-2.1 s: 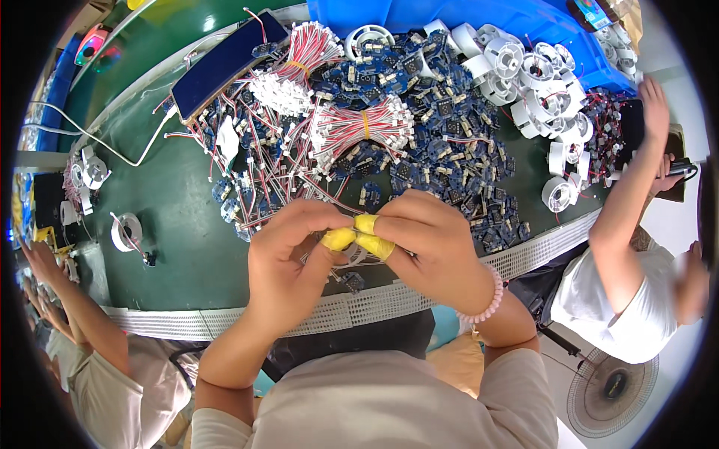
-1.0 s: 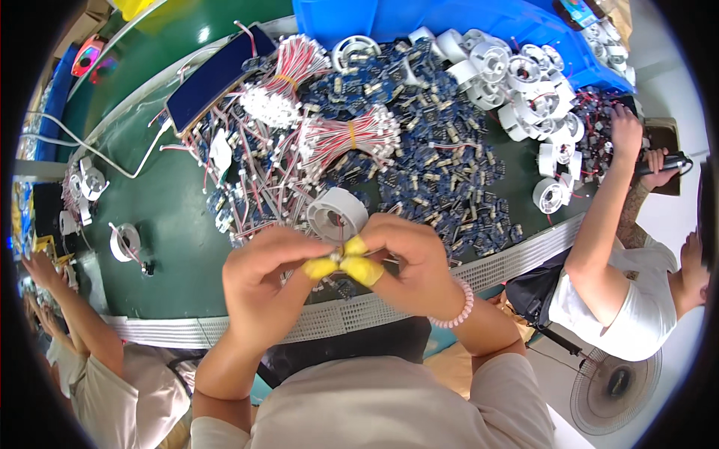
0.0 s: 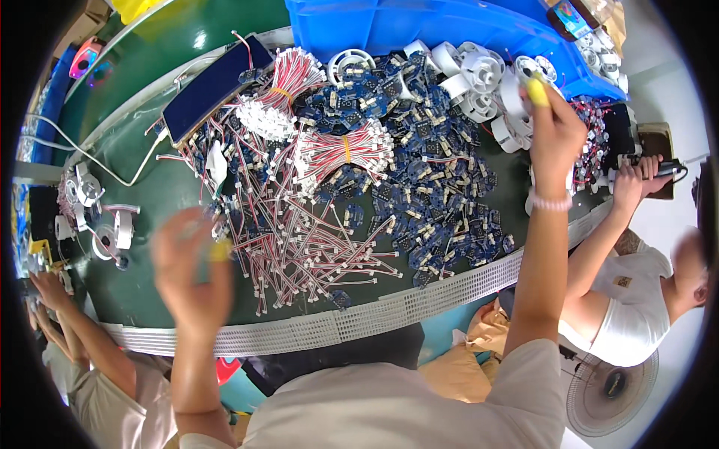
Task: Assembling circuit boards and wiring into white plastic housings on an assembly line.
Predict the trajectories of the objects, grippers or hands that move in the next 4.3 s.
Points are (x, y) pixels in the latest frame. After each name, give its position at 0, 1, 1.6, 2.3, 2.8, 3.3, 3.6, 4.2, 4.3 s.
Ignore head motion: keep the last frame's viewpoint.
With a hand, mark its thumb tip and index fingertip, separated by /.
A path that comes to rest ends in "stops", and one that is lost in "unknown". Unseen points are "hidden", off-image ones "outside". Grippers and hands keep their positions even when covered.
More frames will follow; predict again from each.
white round plastic housing: (516, 94) (358, 248) (338, 253) (310, 224) (320, 220) (310, 218) (317, 222) (302, 284) (293, 287)
small blue circuit board: hidden (331, 256) (302, 251) (270, 244) (291, 240) (307, 251) (312, 253) (295, 322) (246, 318)
red and white connector wire: hidden hidden hidden (345, 246) (354, 260) (343, 255) (354, 270) hidden hidden
left hand: (211, 250)/(205, 222) (324, 268)/(334, 246) (296, 228)/(316, 211) (273, 259)/(266, 231) (293, 260)/(287, 224) (298, 265)/(302, 243) (299, 267)/(303, 247) (299, 328)/(292, 310) (244, 322)/(230, 306)
right hand: (537, 92)/(537, 78) (356, 271)/(352, 252) (341, 255)/(336, 232) (369, 264)/(364, 250) (336, 268)/(333, 256) (331, 263)/(329, 248) (328, 270)/(333, 256) (336, 315)/(328, 305) (406, 215)/(402, 204)

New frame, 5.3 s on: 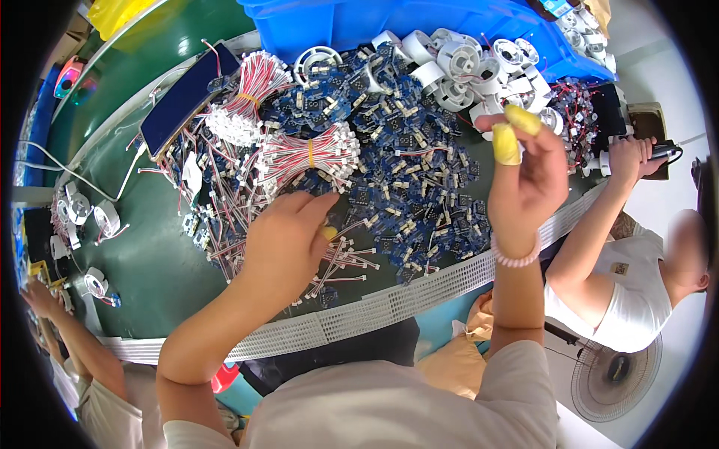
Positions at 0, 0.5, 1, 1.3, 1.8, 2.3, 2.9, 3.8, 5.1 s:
white round plastic housing: (454, 93) (454, 90) (323, 236) (306, 209) (320, 211) (340, 236) (339, 250) (295, 207) (306, 211)
small blue circuit board: hidden (256, 228) (255, 234) (286, 247) (282, 242) (278, 236) (282, 246) (263, 223) (286, 236)
left hand: (321, 235)/(332, 202) (262, 243)/(245, 213) (259, 245)/(260, 223) (284, 261)/(285, 237) (284, 256)/(283, 239) (275, 250)/(277, 224) (279, 258)/(275, 241) (255, 222)/(252, 205) (284, 252)/(282, 219)
right hand: (501, 127)/(514, 107) (470, 83)/(464, 75) (350, 208)/(340, 182) (312, 243)/(294, 223) (311, 251)/(300, 238) (312, 240)/(301, 225) (309, 258)/(300, 241) (337, 296)/(309, 283) (314, 251)/(314, 230)

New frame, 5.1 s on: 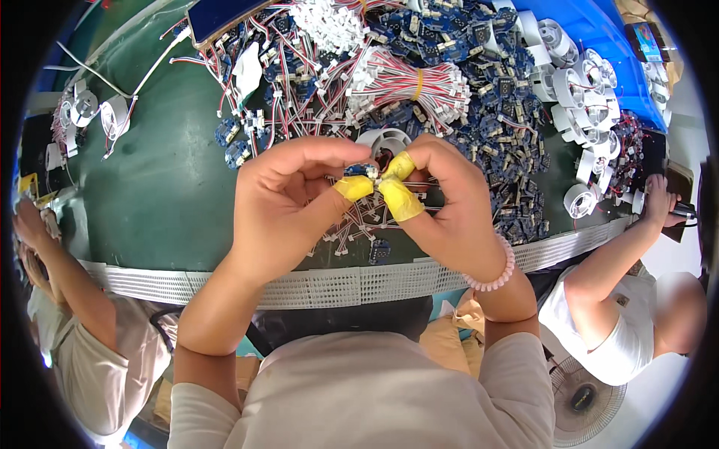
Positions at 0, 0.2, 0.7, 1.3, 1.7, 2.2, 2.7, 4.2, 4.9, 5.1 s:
white round plastic housing: (384, 149) (383, 152) (378, 148) (367, 162) (383, 165) (392, 167) (402, 170) (328, 224) (97, 127) (97, 127)
white round plastic housing: hidden hidden hidden hidden hidden hidden hidden hidden (531, 163) (498, 159)
small blue circuit board: (359, 172) (358, 174) (359, 176) (358, 209) (358, 205) (357, 200) (357, 196) (203, 237) hidden hidden
red and white connector wire: (413, 185) (416, 190) (415, 190) (418, 213) (418, 212) (418, 211) (419, 210) (265, 230) hidden hidden
left hand: (349, 192)/(362, 150) (348, 192)/(361, 157) (352, 192)/(364, 162) (347, 214)/(362, 191) (298, 197)/(297, 177) (288, 178)/(303, 166) (347, 209)/(358, 180) (194, 238)/(186, 217) (425, 186)/(433, 160) (392, 175)/(405, 149)
right hand: (386, 198)/(396, 173) (383, 203)/(396, 176) (380, 201)/(395, 176) (379, 218)/(386, 203) (337, 218)/(371, 207) (342, 230)/(372, 211) (379, 212)/(393, 204) (539, 123)/(548, 103) (562, 145)/(562, 119) (514, 151)/(511, 124)

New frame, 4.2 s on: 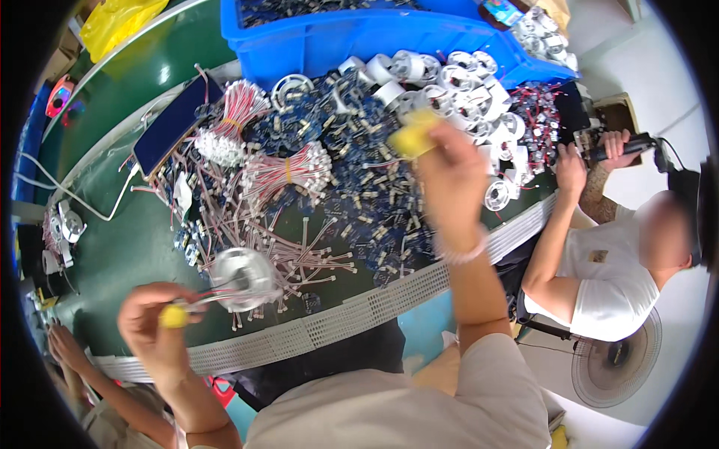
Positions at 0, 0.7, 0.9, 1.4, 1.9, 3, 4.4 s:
white round plastic housing: (243, 280) (102, 238) (102, 238) (102, 238) (102, 238) hidden hidden
white round plastic housing: hidden (387, 192) (357, 201) (329, 222) (319, 240) (293, 251) (274, 221)
left hand: (174, 306)/(167, 292) (335, 238)/(334, 217) (307, 238)/(309, 215) (287, 247)/(288, 224) (277, 249)/(274, 223) (280, 243)/(279, 225) (275, 254)/(273, 225)
right hand: (406, 151)/(408, 131) (412, 163)/(405, 143) (373, 188)/(362, 169) (335, 212)/(326, 195) (306, 245)/(295, 230) (300, 250)/(295, 225) (300, 248)/(300, 235)

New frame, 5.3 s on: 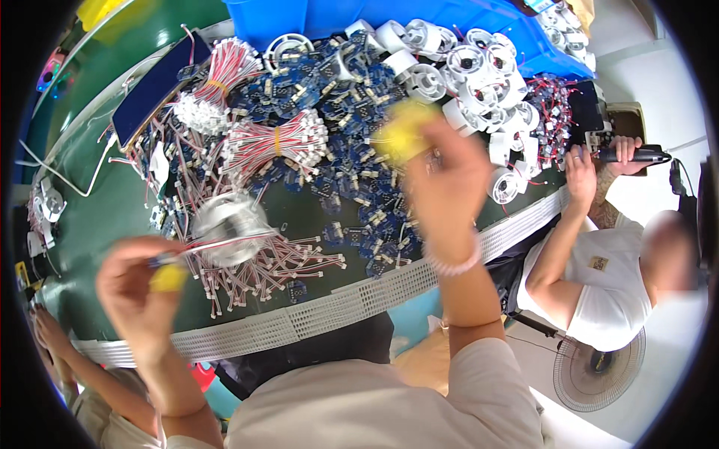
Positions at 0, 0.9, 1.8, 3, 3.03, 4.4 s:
white round plastic housing: (230, 229) (54, 240) (54, 240) hidden hidden hidden
white round plastic housing: hidden (368, 186) (270, 204) (270, 209) (270, 210) (264, 209)
small blue circuit board: (164, 260) (67, 263) (67, 263) hidden hidden hidden
small blue circuit board: hidden hidden (232, 211) (247, 220) (246, 220) (231, 206)
left hand: (168, 269)/(155, 247) (322, 208)/(323, 191) (237, 222)/(234, 199) (252, 228)/(250, 208) (253, 228)/(250, 208) (237, 212)/(236, 188)
right hand: (411, 139)/(416, 128) (392, 158)/(385, 136) (273, 226)/(264, 205) (288, 220)/(273, 211) (289, 218)/(273, 211) (305, 272)/(293, 260)

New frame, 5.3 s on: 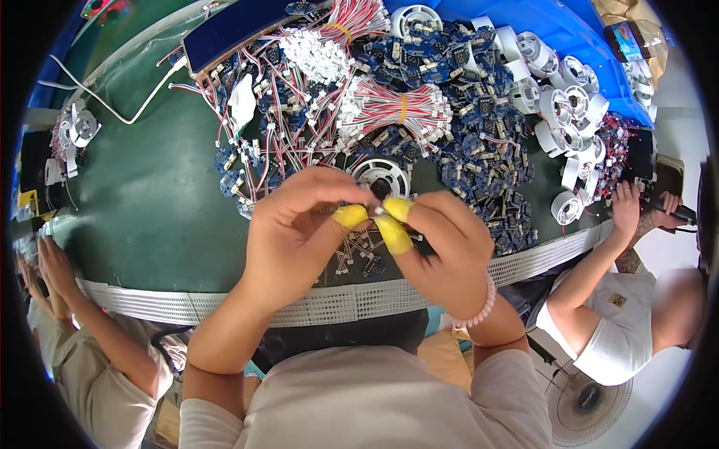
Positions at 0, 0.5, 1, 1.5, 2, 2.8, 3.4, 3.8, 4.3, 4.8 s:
white round plastic housing: (380, 183) (381, 171) (378, 175) (357, 196) (157, 149) (148, 113) stops
white round plastic housing: hidden hidden hidden hidden (554, 106) (424, 203) (414, 189) (414, 192) (381, 173) (399, 160)
small blue circuit board: (362, 207) (354, 195) (355, 205) (338, 224) (120, 180) (144, 145) stops
small blue circuit board: hidden hidden hidden hidden hidden (377, 180) (367, 212) (349, 185) (327, 153) (335, 153)
red and white connector wire: (409, 230) (407, 205) (403, 214) (406, 233) (142, 160) (143, 97) stops
left hand: (354, 215)/(367, 193) (352, 213)/(354, 177) (350, 222)/(356, 189) (339, 237)/(341, 216) (121, 193)/(114, 173) (363, 192)/(378, 170) (355, 225)/(369, 205) (360, 205)/(381, 187) (316, 147)/(317, 131) (333, 172)/(333, 143)
right hand: (388, 225)/(393, 204) (382, 213)/(387, 194) (382, 222)/(384, 206) (371, 243)/(376, 229) (568, 116)/(574, 108) (423, 205)/(419, 188) (396, 227)/(389, 208) (405, 227)/(393, 200) (387, 256)/(386, 253) (388, 235)/(381, 231)

